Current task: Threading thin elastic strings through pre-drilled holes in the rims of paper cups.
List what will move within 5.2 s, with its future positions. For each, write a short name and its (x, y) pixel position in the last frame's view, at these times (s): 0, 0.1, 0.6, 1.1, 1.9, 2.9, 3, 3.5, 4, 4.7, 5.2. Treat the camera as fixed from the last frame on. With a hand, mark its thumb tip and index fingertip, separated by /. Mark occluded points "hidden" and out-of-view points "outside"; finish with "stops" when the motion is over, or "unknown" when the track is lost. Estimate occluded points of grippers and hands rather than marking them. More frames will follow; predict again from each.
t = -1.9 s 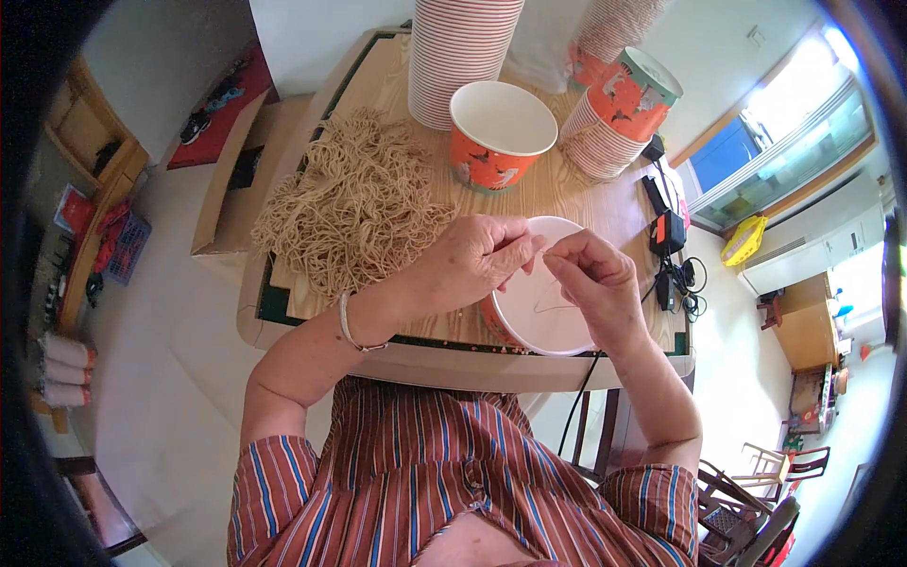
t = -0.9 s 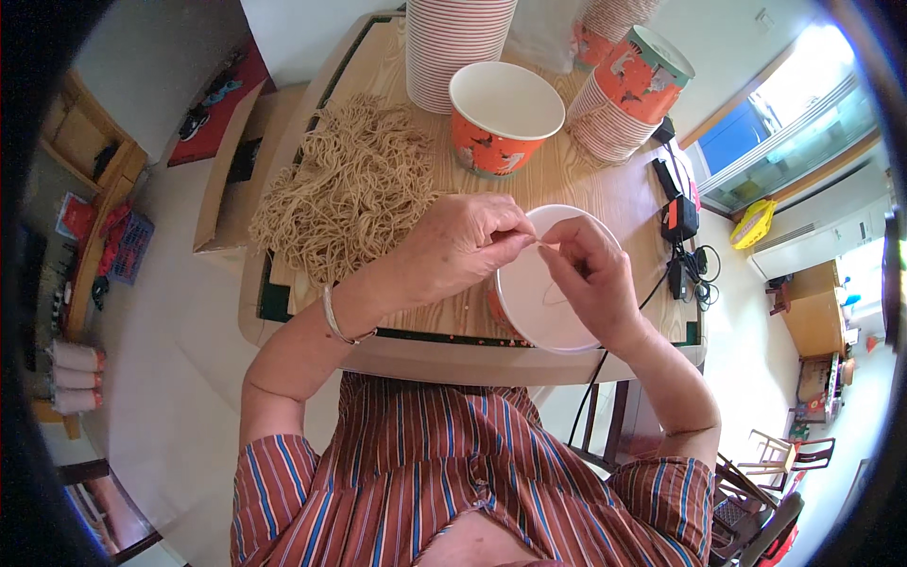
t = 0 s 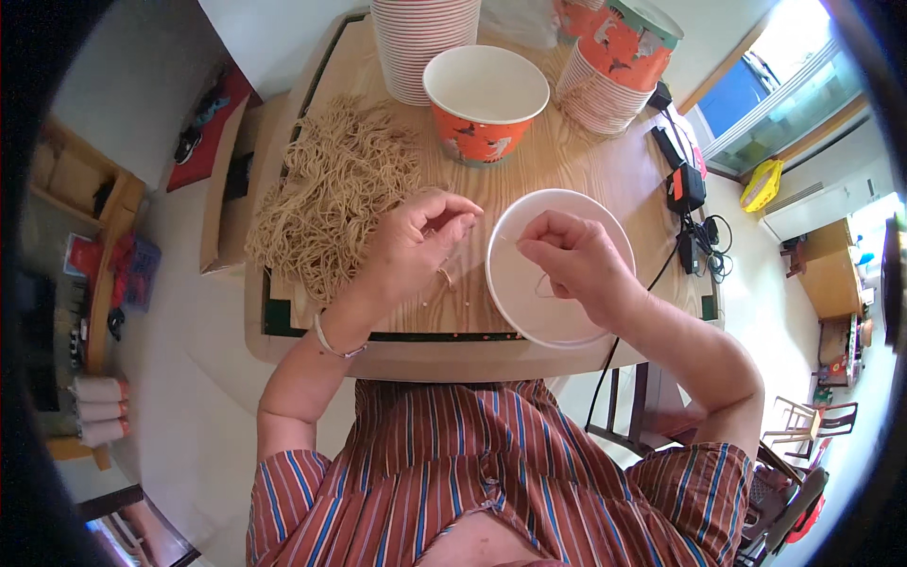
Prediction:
thin beige elastic string: (514, 242) (511, 243) (508, 240) (505, 240) (499, 235) (481, 221) (498, 229) (494, 209) (504, 192) (499, 221) (501, 225)
orange paper cup with white inside: (560, 268) (560, 268) (560, 268) (560, 268) (563, 268) (558, 265) (557, 267) (551, 262) (554, 262) (553, 268) (540, 264)
left hand: (467, 224)/(474, 215) (471, 232)/(479, 221) (482, 240)/(487, 226) (484, 241)/(489, 227) (485, 240)/(491, 230) (447, 210)/(449, 205) (464, 205)/(465, 198) (482, 204)/(484, 200) (488, 197)/(495, 190) (495, 227)/(499, 217) (485, 222)/(484, 215)
right hand: (524, 244)/(527, 249) (517, 246)/(520, 251) (517, 244)/(519, 249) (513, 244)/(516, 247) (506, 240)/(507, 243) (515, 252)/(518, 250) (519, 246)/(520, 239) (523, 254)/(497, 216) (526, 231)/(514, 212) (513, 237)/(507, 224) (529, 238)/(523, 205)

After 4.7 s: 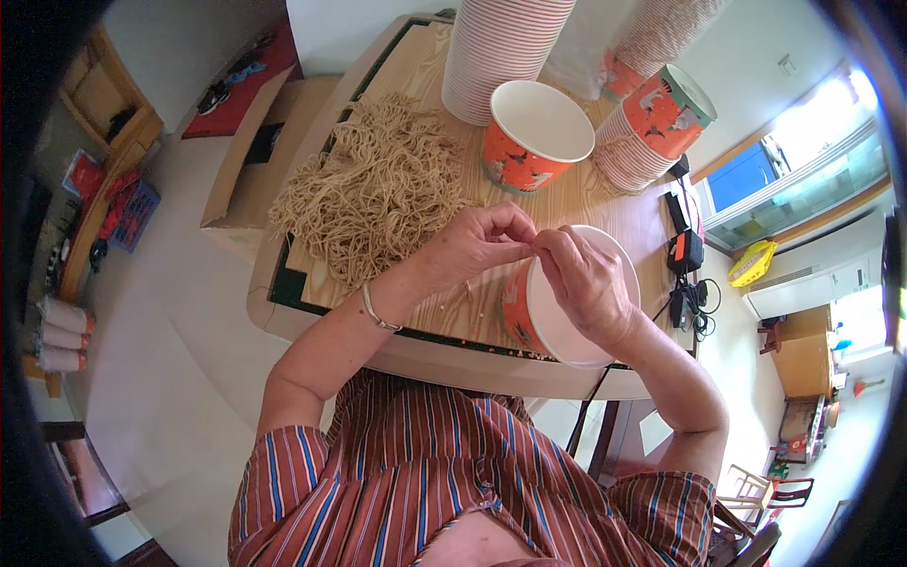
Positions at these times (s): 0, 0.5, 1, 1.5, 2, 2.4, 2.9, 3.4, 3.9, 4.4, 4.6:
thin beige elastic string: (536, 244) (537, 248) (546, 246) (541, 252) (550, 276) (559, 288) (545, 270) (534, 251) stops
left hand: (530, 249)/(535, 241) (523, 242)/(524, 236) (532, 252)/(533, 239) (535, 253)/(533, 243) (531, 270)/(532, 259) (540, 289)/(549, 278) (533, 275)/(531, 264) (525, 261)/(521, 252) (524, 253)/(522, 244) (525, 247)/(519, 232) (528, 252)/(521, 242)
right hand: (545, 261)/(544, 247) (559, 265)/(562, 235) (553, 259)/(553, 238) (550, 257)/(554, 255) (549, 249)/(551, 268) (548, 250)/(548, 267) (548, 251)/(549, 269) (542, 252)/(542, 262) (533, 257)/(535, 262) stops

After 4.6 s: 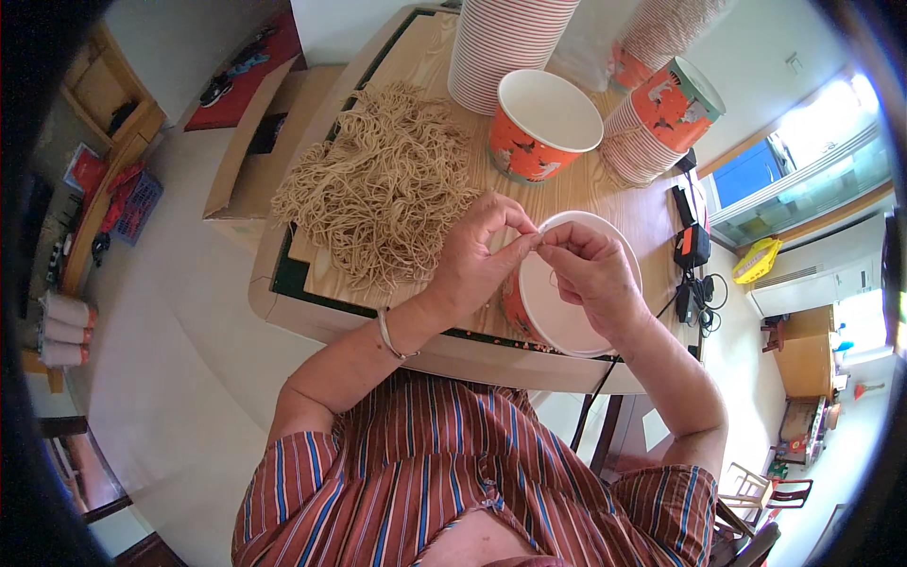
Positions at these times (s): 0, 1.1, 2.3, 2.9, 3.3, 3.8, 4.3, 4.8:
left hand: (536, 242)/(529, 231) (530, 246)/(525, 238) (528, 240)/(525, 231) (527, 239)/(521, 233) (527, 240)/(522, 233) (509, 233)/(510, 221) (524, 243)/(520, 231) (522, 243)/(518, 236)

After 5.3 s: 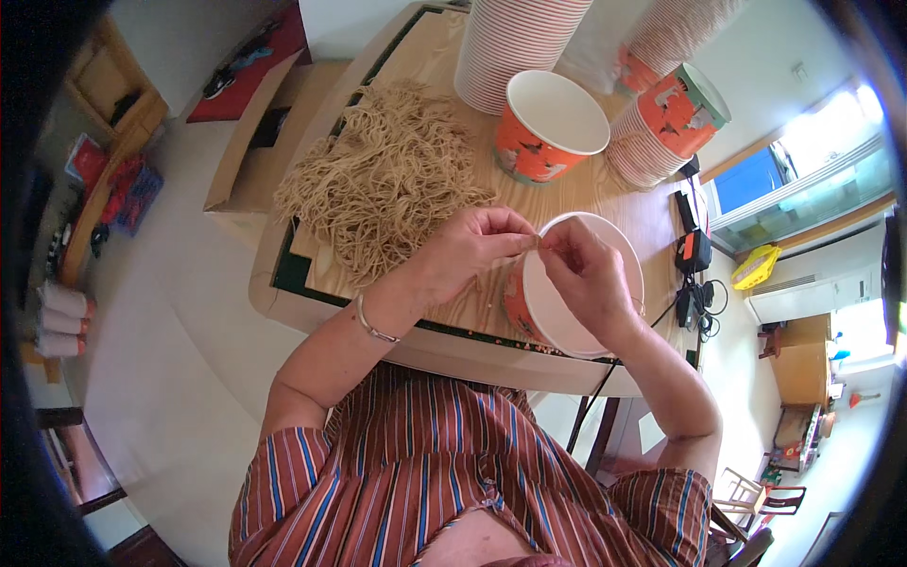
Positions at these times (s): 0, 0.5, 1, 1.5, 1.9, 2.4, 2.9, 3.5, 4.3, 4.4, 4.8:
left hand: (530, 242)/(536, 241) (533, 245)/(534, 243) (534, 248)/(528, 240) (536, 254)/(532, 243) (535, 250)/(534, 242) (537, 248)/(539, 244) (538, 249)/(536, 242) (542, 256)/(533, 243) (533, 251)/(531, 239) (532, 250)/(535, 241) (532, 240)/(539, 240)
right hand: (545, 251)/(550, 244) (546, 254)/(550, 249) (553, 251)/(553, 248) (554, 245)/(552, 253) (562, 235)/(557, 247) (550, 251)/(558, 235) (554, 249)/(559, 242) (555, 242)/(555, 250) (558, 239)/(553, 251) (557, 243)/(551, 250) (554, 257)/(552, 247)

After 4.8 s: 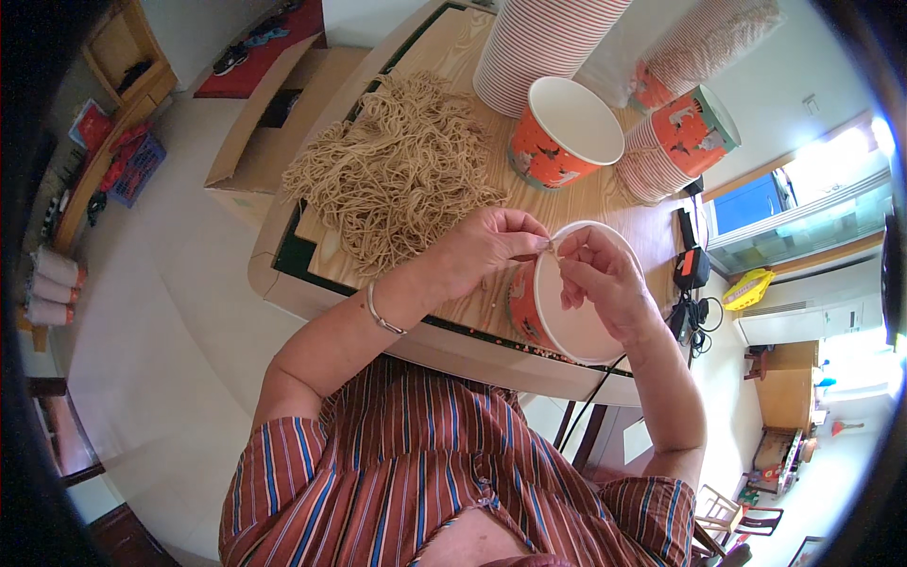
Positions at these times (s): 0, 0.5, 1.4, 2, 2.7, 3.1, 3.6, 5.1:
right hand: (562, 261)/(560, 252) (553, 251)/(559, 247) (568, 237)/(564, 247) (558, 254)/(560, 250) (569, 250)/(566, 244) (565, 238)/(569, 247) (562, 253)/(563, 257) (575, 250)/(577, 252)

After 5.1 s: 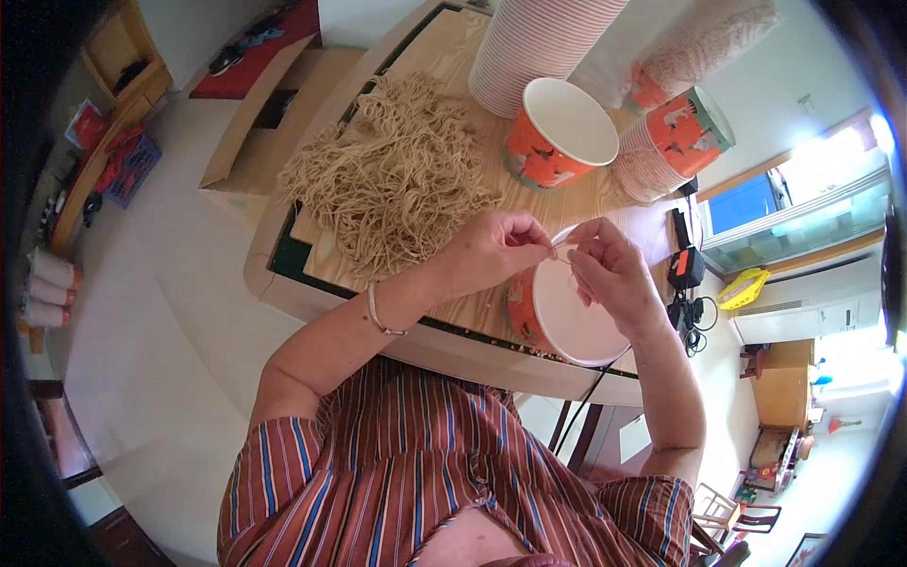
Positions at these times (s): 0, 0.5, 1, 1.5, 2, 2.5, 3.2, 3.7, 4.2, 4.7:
thin beige elastic string: (557, 252) (552, 254) (553, 249) (553, 252) (553, 253) (550, 253) (542, 255) (538, 258) (538, 266) (543, 264)
left hand: (546, 255)/(547, 254) (544, 255)/(546, 253) (547, 256)/(548, 251) (546, 256)/(548, 252) (540, 254)/(544, 245) (538, 259)/(539, 249) (534, 266)/(540, 251) (530, 269)/(529, 262) (529, 281)/(525, 273) (533, 276)/(531, 264)
right hand: (571, 251)/(572, 253) (555, 247)/(559, 264) (557, 235)/(562, 268) (556, 245)/(558, 263) (561, 251)/(566, 260) (560, 251)/(567, 260) (554, 253)/(562, 258) (550, 257)/(558, 257) stops

